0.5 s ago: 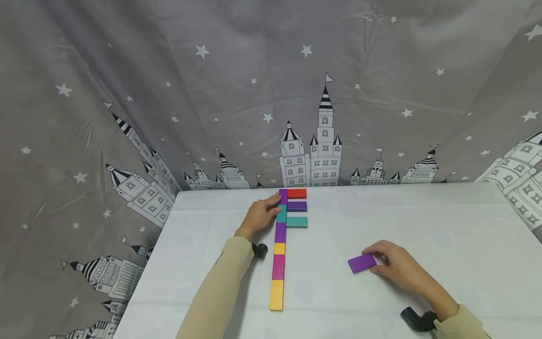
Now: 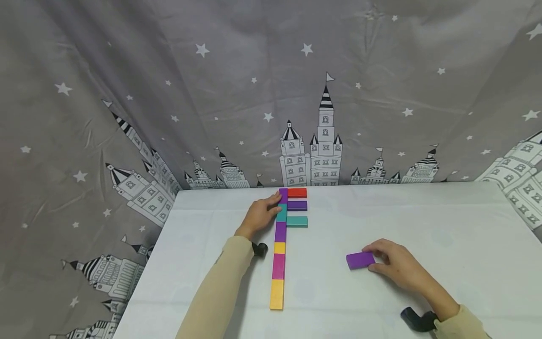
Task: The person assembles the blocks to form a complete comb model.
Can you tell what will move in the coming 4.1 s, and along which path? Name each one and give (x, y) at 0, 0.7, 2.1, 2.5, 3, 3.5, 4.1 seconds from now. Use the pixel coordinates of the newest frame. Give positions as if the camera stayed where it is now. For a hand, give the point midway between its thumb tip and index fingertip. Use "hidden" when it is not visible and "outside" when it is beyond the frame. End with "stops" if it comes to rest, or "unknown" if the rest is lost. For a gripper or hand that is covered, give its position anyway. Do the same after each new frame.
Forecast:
purple rectangular block: (360, 260) (339, 254) (303, 238) (299, 237) stops
right hand: (354, 257) (335, 253) (297, 238) (293, 237) stops

